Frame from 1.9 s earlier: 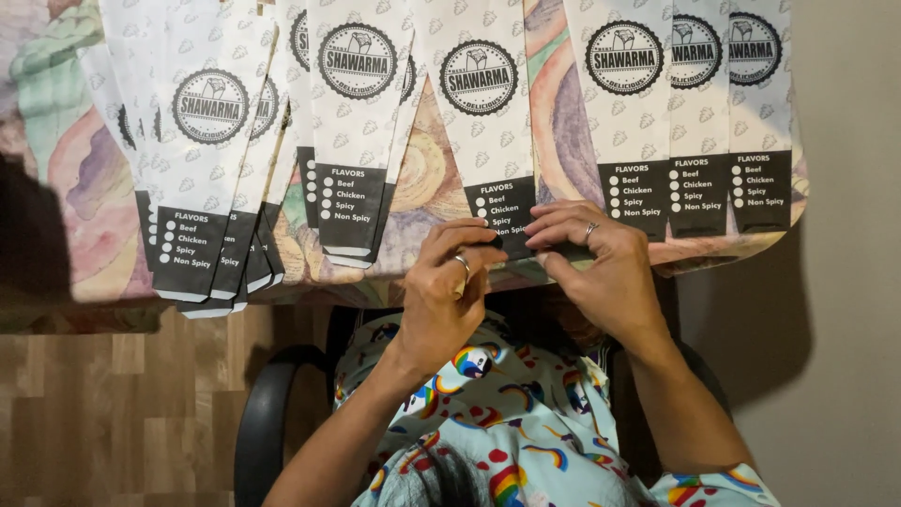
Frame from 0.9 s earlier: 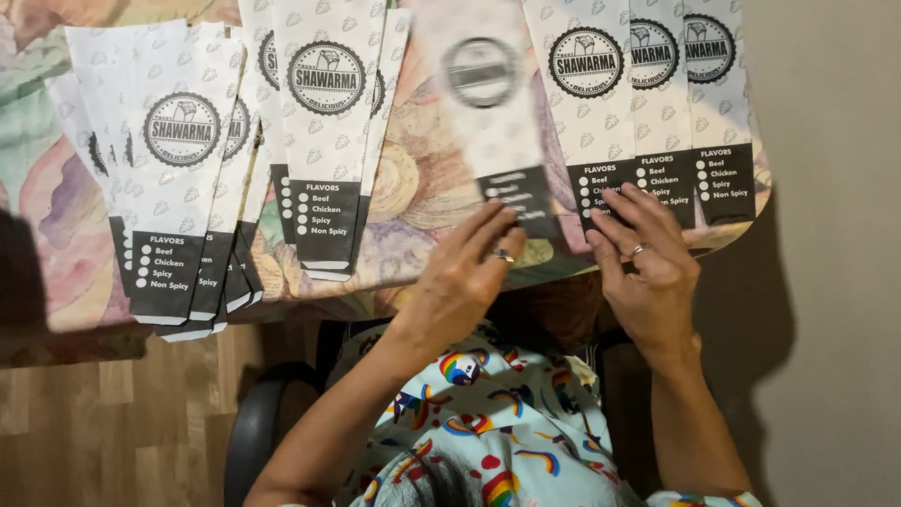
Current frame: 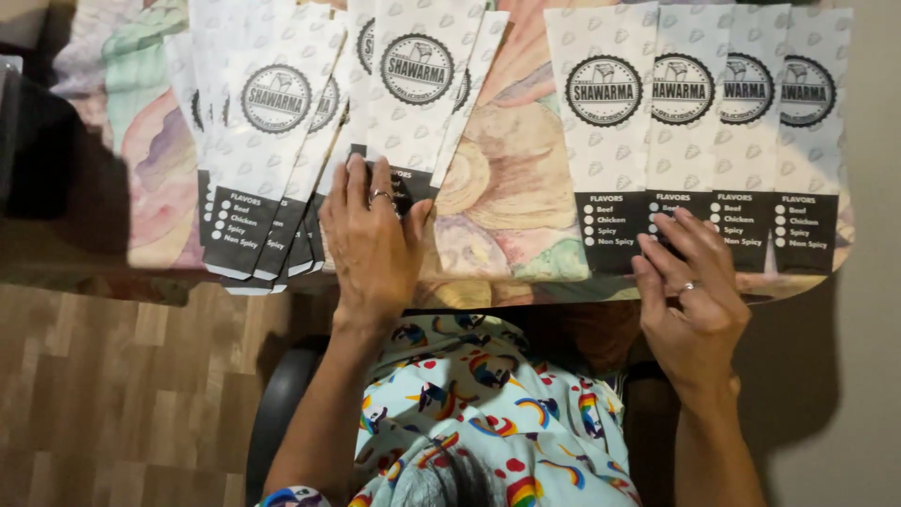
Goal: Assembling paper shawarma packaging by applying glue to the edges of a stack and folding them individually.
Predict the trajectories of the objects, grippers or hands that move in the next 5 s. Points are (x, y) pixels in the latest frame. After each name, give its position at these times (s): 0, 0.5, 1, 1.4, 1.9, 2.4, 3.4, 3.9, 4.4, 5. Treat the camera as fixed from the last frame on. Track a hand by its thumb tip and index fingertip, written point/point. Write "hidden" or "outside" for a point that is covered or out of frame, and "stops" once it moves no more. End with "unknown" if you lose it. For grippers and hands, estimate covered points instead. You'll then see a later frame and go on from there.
white and black shawarma paper bag: (407, 115) (476, 108) (555, 133) (557, 131) (546, 135) (549, 136) (558, 136) (558, 134) (553, 141) (553, 141)
white and black shawarma paper bag: (450, 134) (450, 134) (450, 134) (450, 134) (450, 134) (450, 134) (450, 134) (450, 134) (450, 134) (493, 137)
left hand: (424, 200)/(380, 160) (448, 190)/(433, 159) (552, 228)/(534, 199) (542, 248)/(538, 232) (537, 286)/(541, 264) (542, 258)/(535, 257) (549, 265)/(558, 247) (550, 266)/(557, 243) (446, 207)/(451, 186) (507, 219)/(487, 186)
right hand: (639, 252)/(642, 240) (592, 251)/(593, 234) (610, 243)/(608, 228) (541, 279)/(543, 260) (548, 273)/(548, 266) (553, 261)/(559, 266) (604, 262)/(604, 241) (690, 241)/(693, 225) (606, 259)/(603, 255) (595, 256)/(592, 252)

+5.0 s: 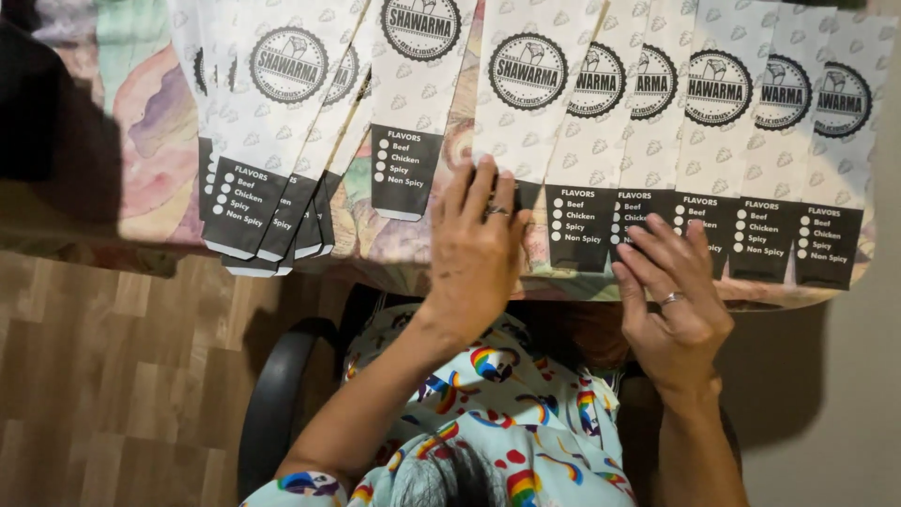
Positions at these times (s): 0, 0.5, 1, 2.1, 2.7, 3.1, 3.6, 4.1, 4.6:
white and black shawarma paper bag: (412, 76) (412, 76) (412, 76) (412, 76) (412, 76) (406, 81) (439, 119) (435, 121) (424, 125)
left hand: (528, 213)/(509, 176) (513, 247)/(512, 232) (508, 269)/(507, 262) (507, 260)/(499, 263) (488, 259)/(497, 256) (411, 211)/(408, 177) (486, 273)/(466, 223) (445, 268)/(443, 252) (442, 269)/(440, 257)
right hand: (618, 258)/(617, 254) (532, 267)/(538, 254) (518, 266)/(517, 261) (519, 259)/(527, 263) (521, 253)/(522, 245) (534, 251)/(523, 244) (535, 255)/(512, 244) (452, 268)/(452, 251) (448, 267)/(452, 256)

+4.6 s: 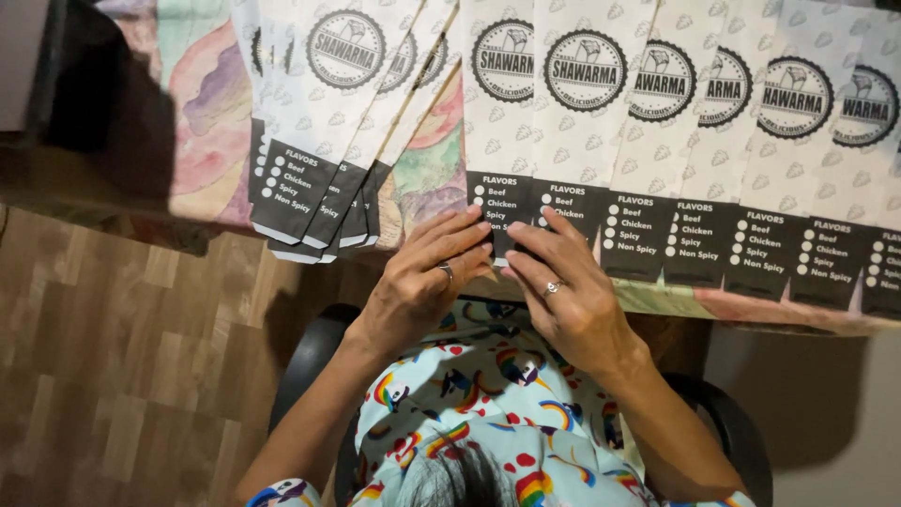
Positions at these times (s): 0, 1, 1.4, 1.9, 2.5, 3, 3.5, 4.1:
white and black shawarma paper bag: (322, 99) (322, 99) (322, 99) (326, 102) (348, 82) (440, 99) (440, 105) (448, 104)
left hand: (494, 266)/(492, 253) (489, 246)/(481, 253) (483, 242)/(481, 245) (336, 177)/(287, 147) (326, 162)/(298, 118) (433, 198)/(432, 159) (421, 251)/(425, 241) (414, 242)/(421, 243)
right hand: (501, 265)/(507, 253) (505, 248)/(519, 256) (509, 249)/(520, 251) (511, 253)/(515, 248) (512, 249)/(507, 247) (513, 248)/(486, 237) (442, 248)/(443, 244) (444, 242)/(450, 246)

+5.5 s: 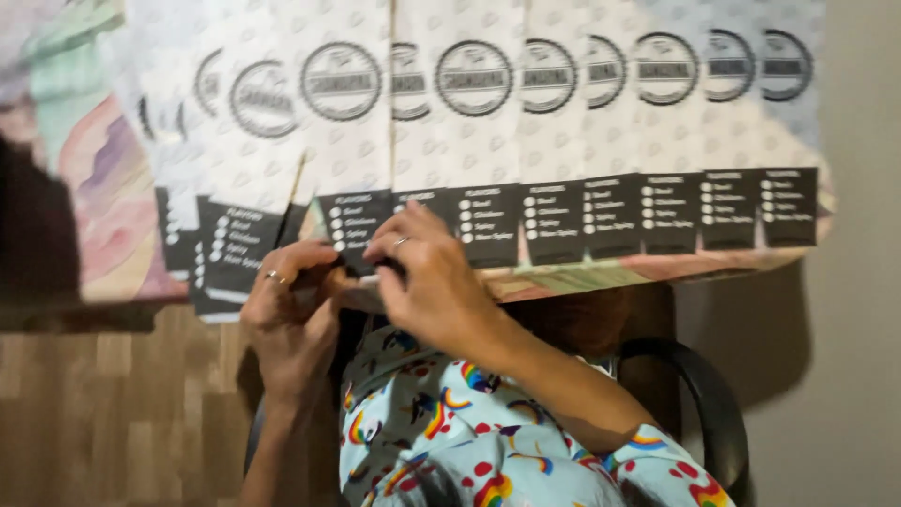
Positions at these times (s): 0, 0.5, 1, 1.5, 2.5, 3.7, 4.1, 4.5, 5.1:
white glue bottle with red nozzle: hidden hidden hidden hidden outside outside outside (899, 248) outside
left hand: (338, 272)/(332, 255) (371, 317)/(354, 260) (506, 213)/(495, 210) (676, 190)/(677, 175) (443, 112)/(414, 150) (739, 236)/(753, 243) (744, 245)/(768, 225) (733, 243)/(774, 221) (776, 247)/(773, 226)
right hand: (380, 269)/(368, 262) (412, 269)/(388, 263) outside outside outside outside outside (887, 260)/outside outside

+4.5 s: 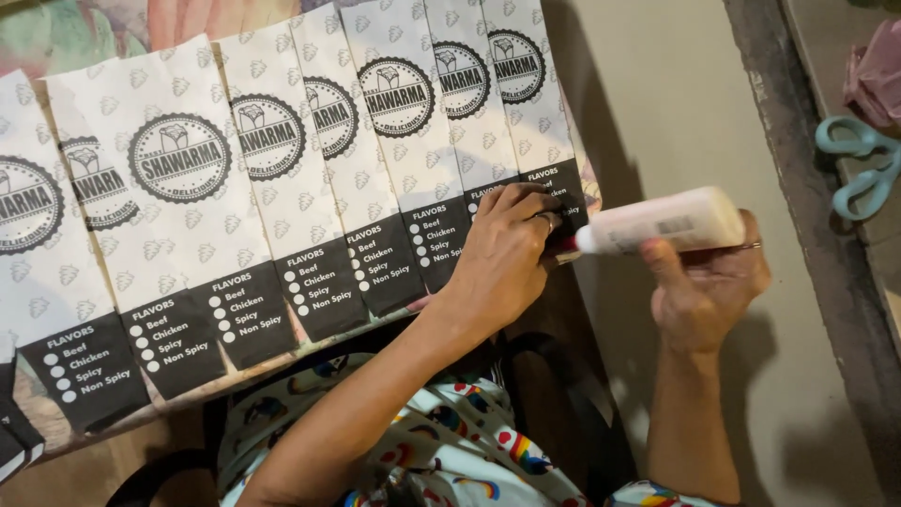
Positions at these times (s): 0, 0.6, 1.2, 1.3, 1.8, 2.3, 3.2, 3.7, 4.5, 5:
white glue bottle with red nozzle: (655, 225) (698, 222) (680, 225) (695, 227) (701, 221) (634, 232) (601, 243) (663, 240) (574, 253) (533, 263)
left hand: (525, 251)/(555, 221) (562, 246)/(554, 226) (523, 243)/(550, 227) (521, 241)/(552, 225) (522, 242)/(554, 222) (501, 268)/(496, 240) (472, 249)/(486, 255) (489, 286)/(459, 254) (450, 288)/(444, 269) (426, 278)/(438, 275)
right hand: (647, 239)/(696, 227) (690, 233)/(739, 227) (673, 235)/(717, 228) (691, 234)/(734, 229) (698, 229)/(733, 232) (633, 247)/(670, 234) (591, 259)/(629, 244) (661, 251)/(685, 262) (561, 269)/(613, 243) (516, 276)/(571, 250)

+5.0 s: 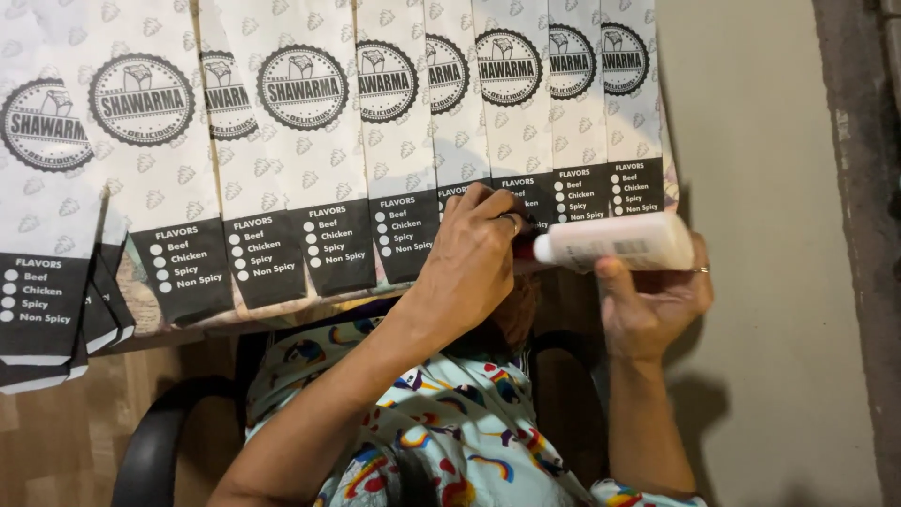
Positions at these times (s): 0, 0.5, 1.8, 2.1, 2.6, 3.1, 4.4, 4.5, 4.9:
white glue bottle with red nozzle: (614, 245) (607, 243) (576, 243) (604, 245) (478, 252) (530, 251) (392, 260) (395, 260) (471, 253)
left hand: (502, 244)/(514, 243) (465, 259)/(463, 241) (440, 250)/(460, 248) (407, 242)/(413, 254) (407, 303)/(402, 270) (405, 272)/(401, 269) (340, 310)/(332, 282) (343, 308)/(333, 279) (343, 289)/(336, 273)
right hand: (596, 254)/(654, 238) (599, 257)/(643, 242) (560, 255)/(618, 233) (597, 260)/(658, 231) (464, 273)/(506, 239) (522, 268)/(578, 237) (381, 281)/(421, 243) (377, 283)/(420, 242) (455, 272)/(510, 237)

